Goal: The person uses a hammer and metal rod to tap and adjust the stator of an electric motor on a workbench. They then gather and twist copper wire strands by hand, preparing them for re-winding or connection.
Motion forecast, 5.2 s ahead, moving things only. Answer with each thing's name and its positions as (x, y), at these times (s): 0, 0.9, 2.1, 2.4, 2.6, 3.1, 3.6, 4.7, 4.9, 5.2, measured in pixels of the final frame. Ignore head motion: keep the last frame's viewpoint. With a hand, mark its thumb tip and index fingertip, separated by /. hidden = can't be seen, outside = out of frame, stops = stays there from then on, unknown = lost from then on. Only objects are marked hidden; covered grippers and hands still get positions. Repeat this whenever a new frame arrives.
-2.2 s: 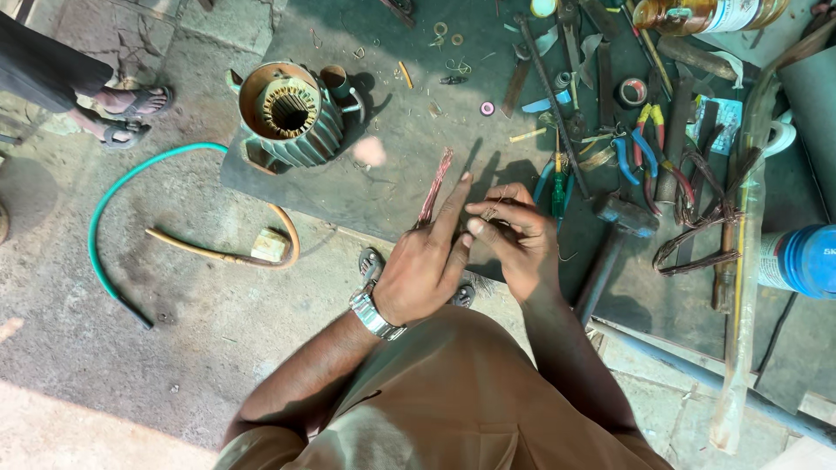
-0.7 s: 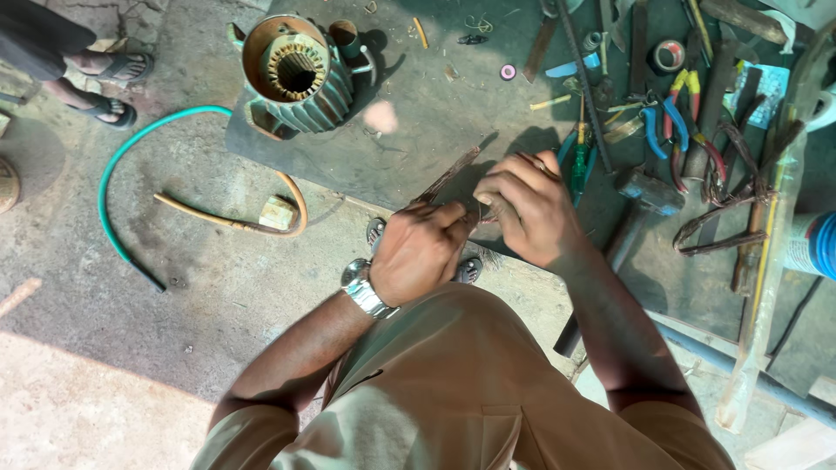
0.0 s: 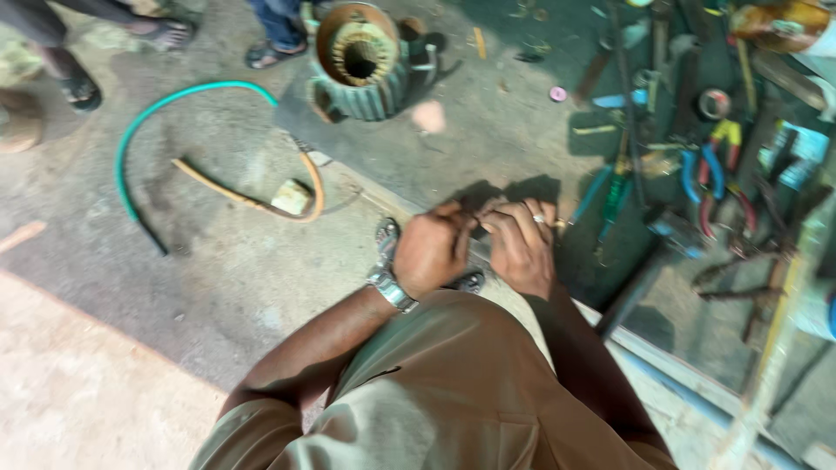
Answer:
frayed copper wire bundle: (475, 226) (469, 242) hidden hidden hidden hidden (330, 276) (296, 240) (305, 238) (342, 228)
left hand: (471, 225)/(476, 217) (466, 266)/(464, 254) (465, 269)/(487, 238) (441, 280)/(466, 234) (426, 280)/(429, 227) (378, 266)/(376, 214) (353, 244)/(364, 253) (265, 206)/(274, 198) (268, 212)/(276, 206) (300, 213)/(318, 206)
right hand: (491, 220)/(487, 216) (477, 243)/(475, 231) (491, 250)/(482, 240) (472, 258)/(468, 246) (443, 264)/(443, 246) (404, 238)/(406, 233) (334, 272)/(330, 263) (321, 294)/(322, 275) (333, 269)/(336, 272) (359, 252)/(366, 231)

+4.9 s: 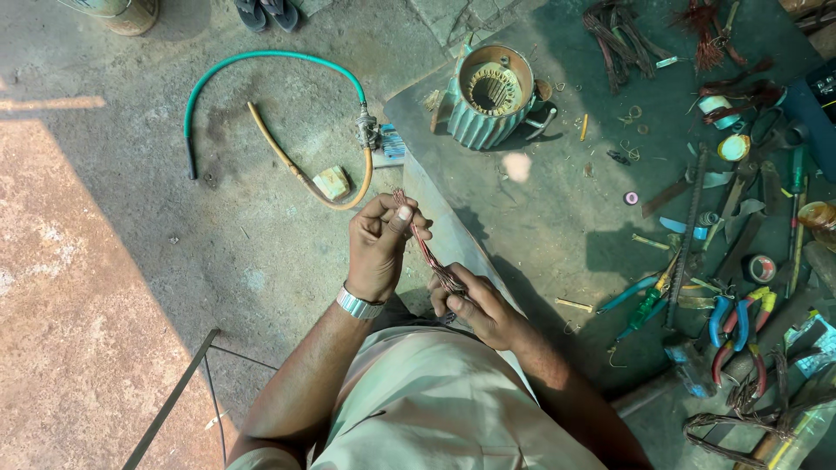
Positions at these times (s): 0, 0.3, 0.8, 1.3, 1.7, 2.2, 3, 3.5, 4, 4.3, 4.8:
frayed copper wire bundle: (428, 255) (456, 257) (540, 234) (700, 244) (430, 225) (404, 208) (437, 207) (460, 215) (523, 224) (541, 231) (531, 232)
tangled bunch of bent copper coils: (738, 426) (738, 426) (738, 426) (738, 426) (738, 426) (738, 426) (738, 426) (738, 426) (738, 426) (712, 424) (753, 443)
left hand: (406, 212)/(412, 208) (419, 221)/(435, 220) (393, 217)/(408, 214) (395, 220)/(409, 222) (396, 202)/(425, 200) (426, 203)/(426, 201) (448, 213)/(460, 211) (463, 206)/(475, 207) (518, 210)/(528, 214) (541, 216)/(550, 221) (534, 218)/(539, 222)
right hand: (451, 301)/(436, 298) (468, 290)/(474, 269) (515, 295)/(526, 292) (542, 239)/(554, 231) (419, 272)/(438, 271) (402, 269)/(412, 268) (446, 259)/(454, 254) (473, 272)/(489, 243) (711, 404)/(746, 399) (733, 428)/(768, 450) (757, 460)/outside

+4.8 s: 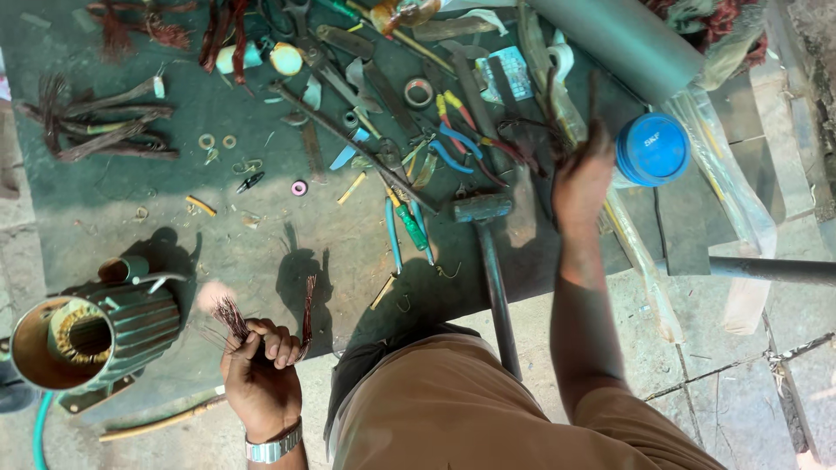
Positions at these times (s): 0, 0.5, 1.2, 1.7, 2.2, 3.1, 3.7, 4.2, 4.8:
frayed copper wire bundle: (266, 342) (254, 359) (238, 378) (263, 385) (246, 427) outside outside outside outside
tangled bunch of bent copper coils: (564, 146) (550, 144) (566, 148) (325, 190) (283, 239) (68, 406) stops
left hand: (253, 337)/(259, 332) (237, 357)/(244, 350) (223, 378)/(228, 371) (226, 385)/(234, 373) (202, 448)/(215, 402) outside outside outside outside
right hand: (579, 151)/(597, 117) (582, 103)/(585, 70) (579, 103)/(585, 111) (335, 176)/(327, 162) (256, 231)/(234, 216) outside outside outside outside

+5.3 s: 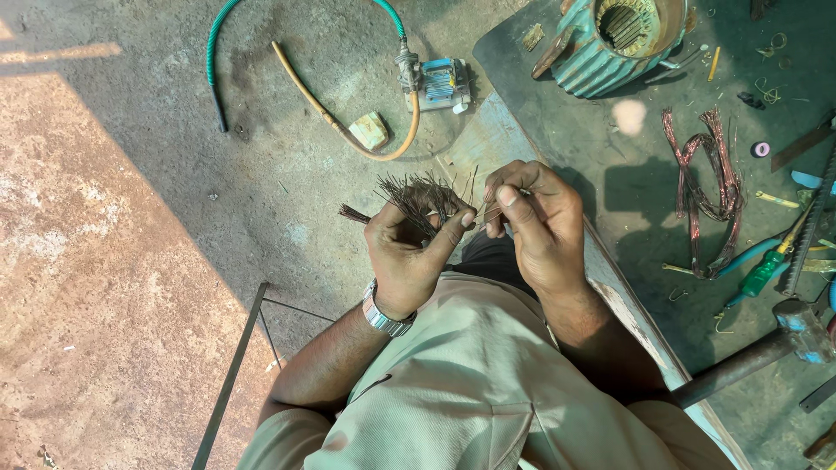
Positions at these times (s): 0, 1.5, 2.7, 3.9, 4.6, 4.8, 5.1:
left hand: (465, 219)/(438, 224) (461, 219)/(456, 201) (459, 217)/(455, 203) (453, 213)/(449, 206) (451, 209)/(448, 205) (450, 209)/(445, 205) (455, 214)/(453, 208)
right hand: (505, 192)/(504, 199) (485, 197)/(490, 197) (485, 195)/(492, 199) (479, 197)/(488, 190) (486, 181)/(482, 179) (484, 183)/(488, 184) (476, 185)/(470, 175)

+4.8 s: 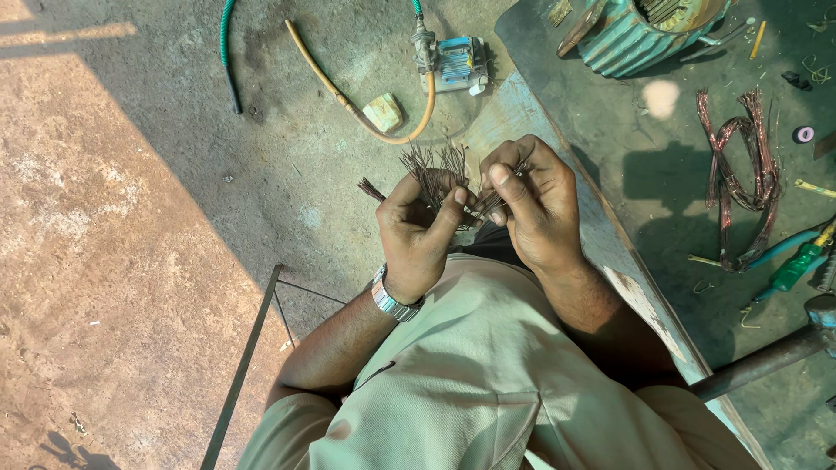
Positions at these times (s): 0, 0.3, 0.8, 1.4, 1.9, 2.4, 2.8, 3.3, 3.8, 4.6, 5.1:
left hand: (461, 195)/(456, 191) (467, 201)/(465, 194) (458, 192)/(461, 185) (461, 196)/(454, 191) (466, 197)/(454, 190) (469, 199)/(459, 191) (470, 200)/(457, 191) (469, 200)/(458, 190) (462, 196)/(465, 188) (466, 194)/(455, 183) (461, 189)/(451, 173)
right hand: (497, 168)/(501, 169) (488, 170)/(483, 160) (494, 158)/(487, 159) (488, 166)/(483, 171) (475, 175)/(474, 171) (481, 170)/(483, 178) (483, 165)/(478, 163) (481, 170)/(479, 165) (485, 177)/(491, 179) (488, 173)/(487, 169) (478, 172)/(476, 165)

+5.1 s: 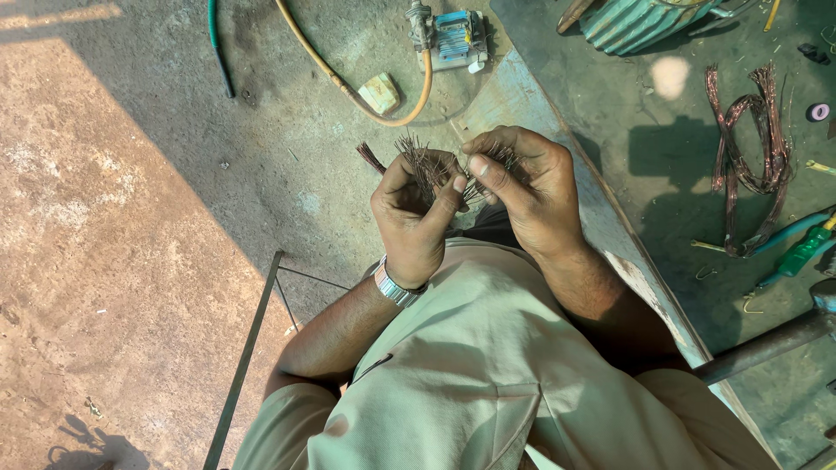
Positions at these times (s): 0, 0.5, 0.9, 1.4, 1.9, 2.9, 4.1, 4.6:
frayed copper wire bundle: (441, 174) (448, 168) (449, 165) (447, 167) (444, 170) (443, 166) (456, 167) (455, 158)
left hand: (460, 180)/(450, 164) (470, 182)/(458, 169) (464, 179)/(459, 168) (469, 175)/(453, 173) (474, 179)/(449, 178) (474, 176)/(450, 176) (457, 161)/(463, 157) (469, 167)/(468, 162)
right hand: (478, 162)/(476, 156) (481, 156)/(481, 149) (476, 161)/(472, 154) (495, 149)/(489, 163) (482, 152)/(479, 143) (479, 154)/(473, 148) (485, 145)/(495, 150) (478, 146)/(471, 147)

